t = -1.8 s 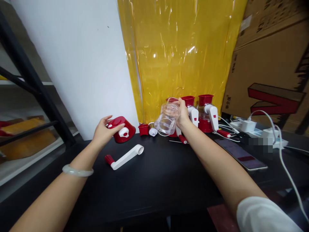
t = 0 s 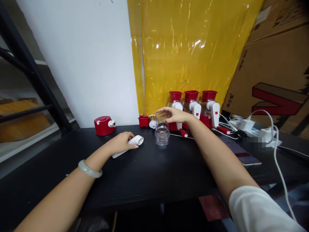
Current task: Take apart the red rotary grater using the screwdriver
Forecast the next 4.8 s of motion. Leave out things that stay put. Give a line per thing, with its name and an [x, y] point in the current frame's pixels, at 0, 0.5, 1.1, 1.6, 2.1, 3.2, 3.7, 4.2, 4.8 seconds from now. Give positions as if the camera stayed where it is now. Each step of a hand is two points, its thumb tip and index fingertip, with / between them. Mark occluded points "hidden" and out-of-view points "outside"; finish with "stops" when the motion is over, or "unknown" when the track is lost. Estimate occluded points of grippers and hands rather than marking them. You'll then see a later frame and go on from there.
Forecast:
clear plastic grater housing: [162, 130] [154, 130] [152, 129] [150, 128] [153, 127] stops
white crank with red grip: [126, 147] [125, 144] [131, 150] [132, 150] [130, 150] [126, 153] [121, 147] [124, 144] [127, 143]
black and yellow screwdriver: [190, 138] [190, 138] [190, 138] [190, 138] [190, 138] [190, 138] [186, 140] [175, 124] [173, 123]
left hand: [138, 146]/[135, 139] [136, 138]/[133, 137] [143, 145]/[143, 142] [142, 146]/[142, 145] [141, 146]/[141, 145] [143, 145]/[142, 140] [140, 136]/[138, 133] [136, 127]/[135, 128] [132, 123]/[135, 123]
right hand: [163, 123]/[157, 113] [150, 121]/[152, 116] [149, 121]/[157, 119] [151, 119]/[153, 118] [158, 109]/[159, 107] [204, 145]/[202, 143] [187, 137]/[189, 135] [185, 114]/[187, 116] [191, 115]/[193, 117]

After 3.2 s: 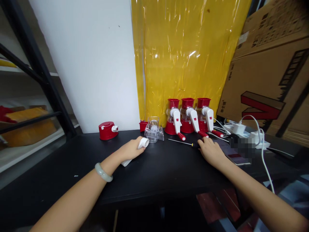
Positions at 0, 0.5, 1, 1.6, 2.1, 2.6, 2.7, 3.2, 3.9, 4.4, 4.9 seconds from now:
white crank with red grip: [134, 152] [130, 147] [129, 145] [133, 144] [133, 144] [134, 143] [134, 142] [134, 143] stops
black and yellow screwdriver: [191, 144] [184, 141] [174, 128] [172, 127] [172, 127] [171, 127] [171, 127] [169, 127] stops
left hand: [145, 148]/[144, 144] [143, 139]/[141, 137] [139, 131]/[138, 133] [136, 128]/[138, 128] [138, 129]/[139, 127] [137, 130]/[138, 126] [137, 130]/[137, 126] [137, 129]/[136, 127] [138, 131]/[137, 130] stops
right hand: [201, 147]/[200, 146] [184, 139]/[185, 137] [182, 119]/[185, 121] [187, 120]/[189, 122] [187, 120]/[189, 121] [186, 119]/[188, 122] [186, 119]/[188, 122] [183, 120]/[184, 122] [182, 120]/[182, 122] stops

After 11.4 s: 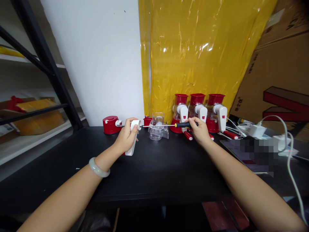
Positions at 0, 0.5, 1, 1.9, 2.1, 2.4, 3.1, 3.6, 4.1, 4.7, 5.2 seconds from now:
left hand: [137, 126]/[137, 121] [136, 124]/[136, 121] [136, 124]/[136, 121] [138, 128]/[138, 121] [138, 127]/[138, 122] [138, 125]/[138, 123] [138, 125]/[138, 124] [140, 125]/[140, 126] [140, 128]/[140, 125] [139, 133]/[138, 122] [138, 128]/[138, 121]

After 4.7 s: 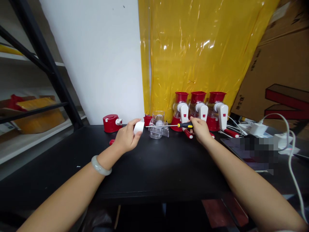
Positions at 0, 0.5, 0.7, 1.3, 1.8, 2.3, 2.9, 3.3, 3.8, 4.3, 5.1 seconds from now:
white crank with red grip: [133, 133] [134, 136] [134, 137] [134, 141] [133, 137] [133, 133] [133, 138] [134, 142] [134, 140] [132, 133] [132, 134]
left hand: [139, 131]/[138, 120] [138, 127]/[138, 119] [138, 125]/[138, 120] [139, 124]/[140, 125] [137, 125]/[137, 120] [140, 133]/[139, 120] [138, 126]/[138, 120] [140, 126]/[140, 126] [140, 125]/[139, 124] [136, 126]/[135, 117] [137, 126]/[136, 118]

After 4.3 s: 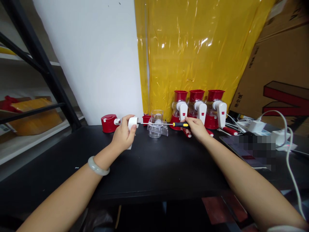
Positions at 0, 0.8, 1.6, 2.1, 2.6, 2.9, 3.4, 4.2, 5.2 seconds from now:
white crank with red grip: [130, 133] [130, 134] [132, 141] [131, 133] [131, 134] [131, 136] [131, 137] [130, 120] [132, 130]
black and yellow screwdriver: [170, 124] [171, 125] [171, 126] [172, 124] [172, 125] [171, 124] [171, 123] hidden [167, 113]
left hand: [135, 125]/[133, 117] [135, 125]/[134, 118] [137, 122]/[138, 125] [137, 127]/[136, 118] [135, 127]/[135, 118] [136, 125]/[135, 119] [135, 123]/[135, 119] [136, 108]/[135, 105] [137, 115]/[136, 114]
right hand: [184, 116]/[180, 123] [184, 118]/[182, 124] [185, 119]/[182, 123] [187, 115]/[185, 116] [185, 116]/[183, 125] [185, 117]/[183, 124] [184, 118]/[184, 117] unknown

